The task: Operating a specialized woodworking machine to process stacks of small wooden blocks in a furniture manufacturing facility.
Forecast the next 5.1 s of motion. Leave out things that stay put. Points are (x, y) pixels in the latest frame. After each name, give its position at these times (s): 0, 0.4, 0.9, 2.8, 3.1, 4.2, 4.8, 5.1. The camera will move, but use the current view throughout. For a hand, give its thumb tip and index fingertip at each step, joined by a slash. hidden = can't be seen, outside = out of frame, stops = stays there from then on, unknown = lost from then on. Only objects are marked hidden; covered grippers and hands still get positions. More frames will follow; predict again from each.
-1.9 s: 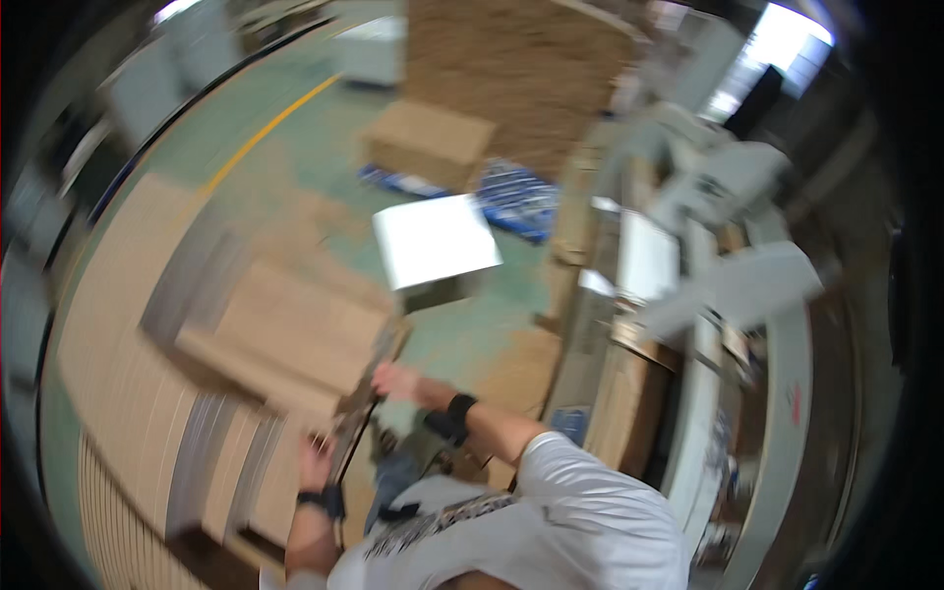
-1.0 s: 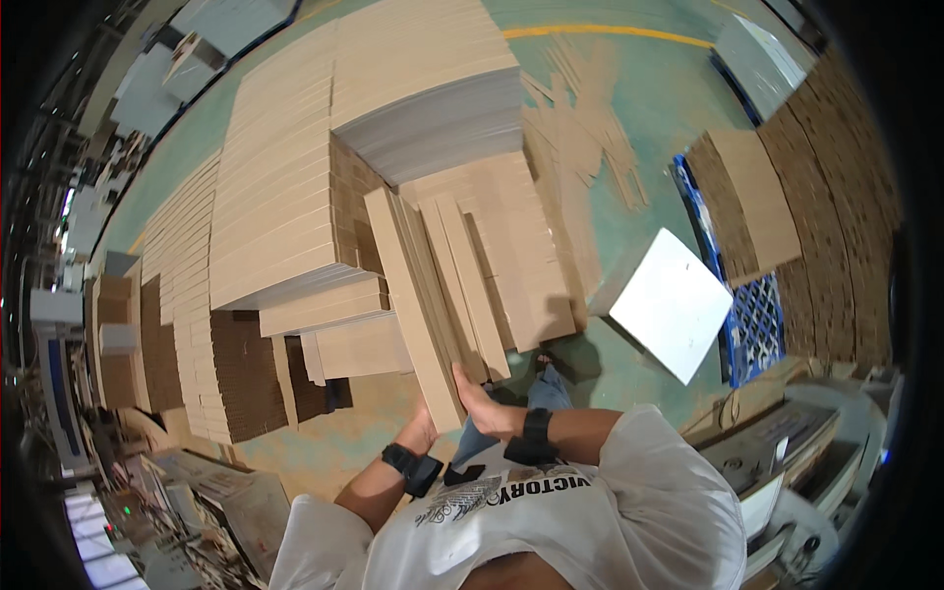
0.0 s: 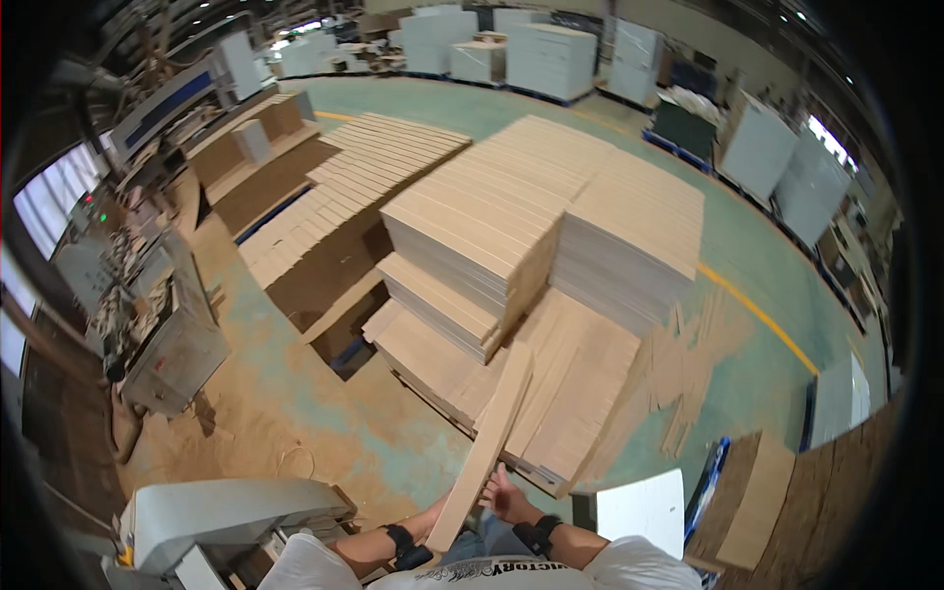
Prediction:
left hand: (472, 493)/(485, 499) (462, 527)/(450, 505) (458, 565)/(421, 531) unknown
right hand: (505, 464)/(482, 472) (484, 476)/(461, 487) (487, 476)/(469, 484) unknown

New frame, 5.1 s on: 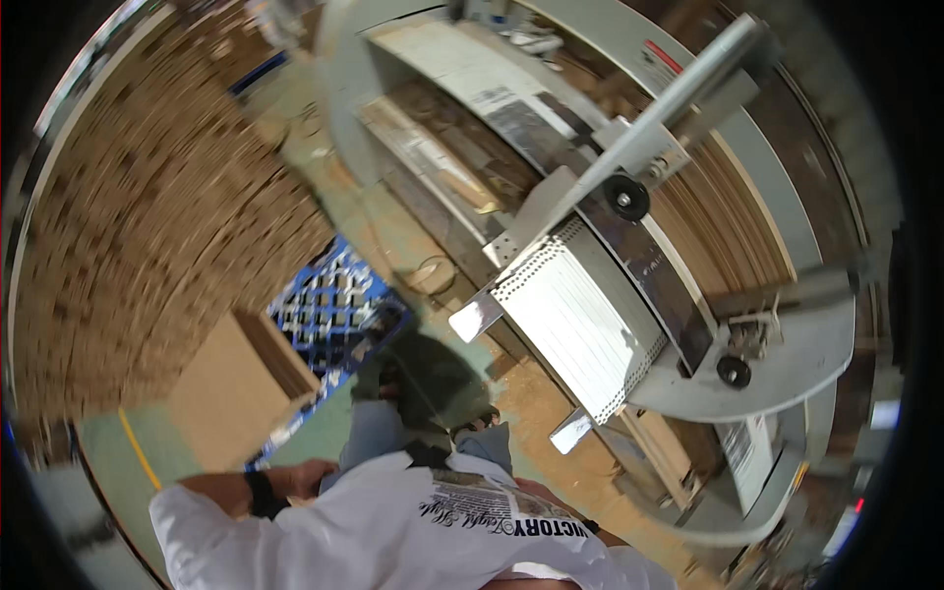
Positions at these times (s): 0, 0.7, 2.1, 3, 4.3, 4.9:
bundle of drilled white-edged strips: (561, 336) (561, 337) (508, 415) (576, 406) (569, 411) (546, 429)
left hand: (340, 471)/(348, 479) (521, 275)/(522, 261) (495, 425)/(536, 404) (495, 443)/(517, 439) (444, 416)/(444, 401) (372, 420)/(369, 405)
right hand: (501, 489)/(497, 486) (627, 414)/(632, 402) (579, 438)/(603, 427) (564, 440)/(592, 413) (567, 436)/(590, 411) (555, 454)/(583, 429)

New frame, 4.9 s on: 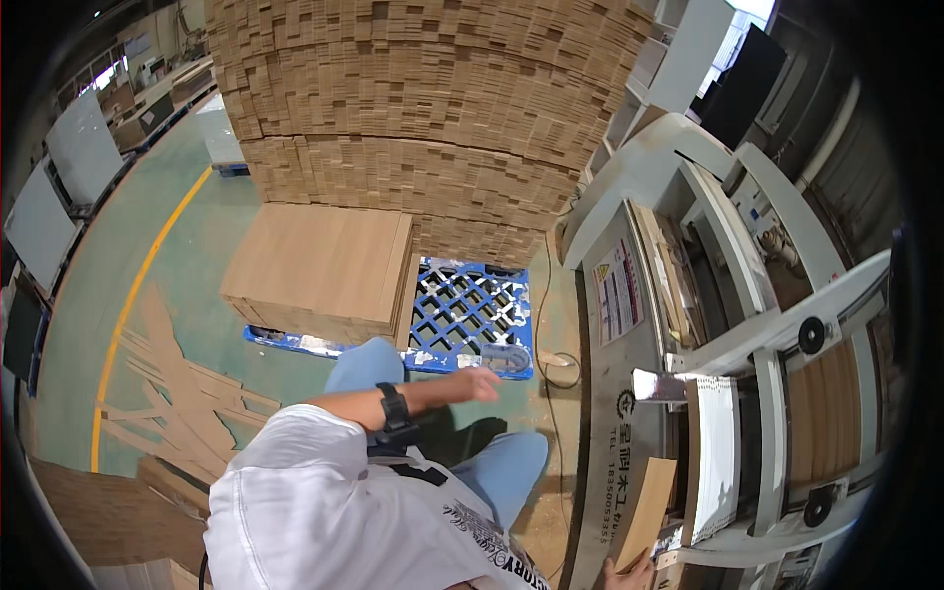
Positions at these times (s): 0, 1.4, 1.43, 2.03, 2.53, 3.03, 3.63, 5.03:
bundle of drilled white-edged strips: (645, 519) (412, 290) stops
bundle of drilled white-edged strips: (710, 457) (710, 457) (710, 457) (710, 457) (710, 457) (697, 461) (692, 473) (600, 504)
right hand: (610, 563)/(650, 551) (411, 291)/(411, 295) (410, 290)/(410, 294) (451, 294)/(447, 303) (638, 525)/(657, 524) (612, 528)/(637, 521) (615, 527)/(639, 521) (593, 538)/(576, 527)

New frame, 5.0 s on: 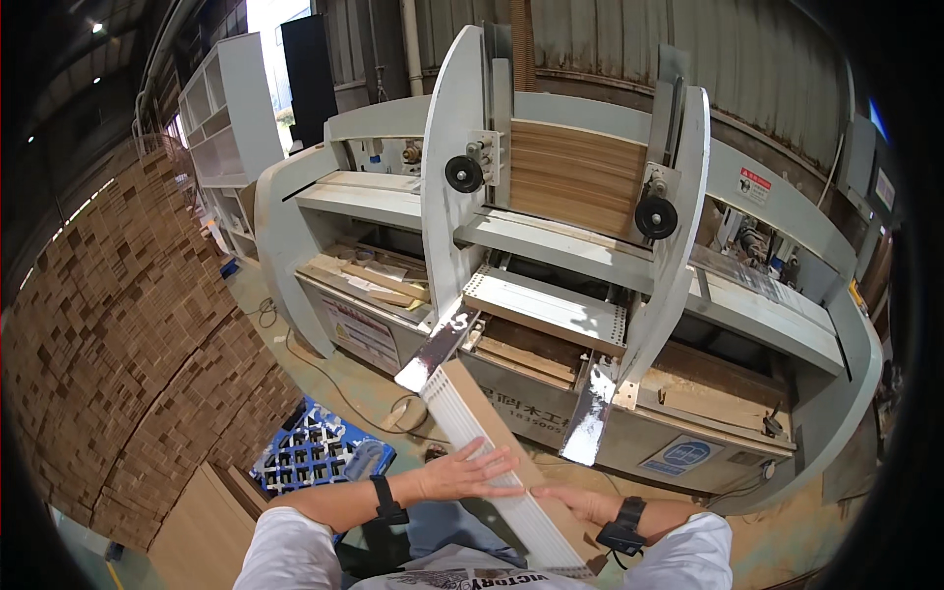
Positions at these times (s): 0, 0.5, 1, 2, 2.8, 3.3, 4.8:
bundle of drilled white-edged strips: (504, 469) (576, 401) (584, 397) (292, 486) (271, 506) (259, 503) hidden
left hand: (484, 484)/(520, 494) (424, 501)/(424, 476) (424, 496)/(420, 477) (238, 531)/(224, 532) unknown
right hand: (529, 494)/(517, 498) (590, 448)/(599, 399) (593, 446)/(604, 400) (287, 488)/(293, 492) (251, 494)/(267, 500) (262, 497)/(271, 508) (551, 443)/(561, 419)

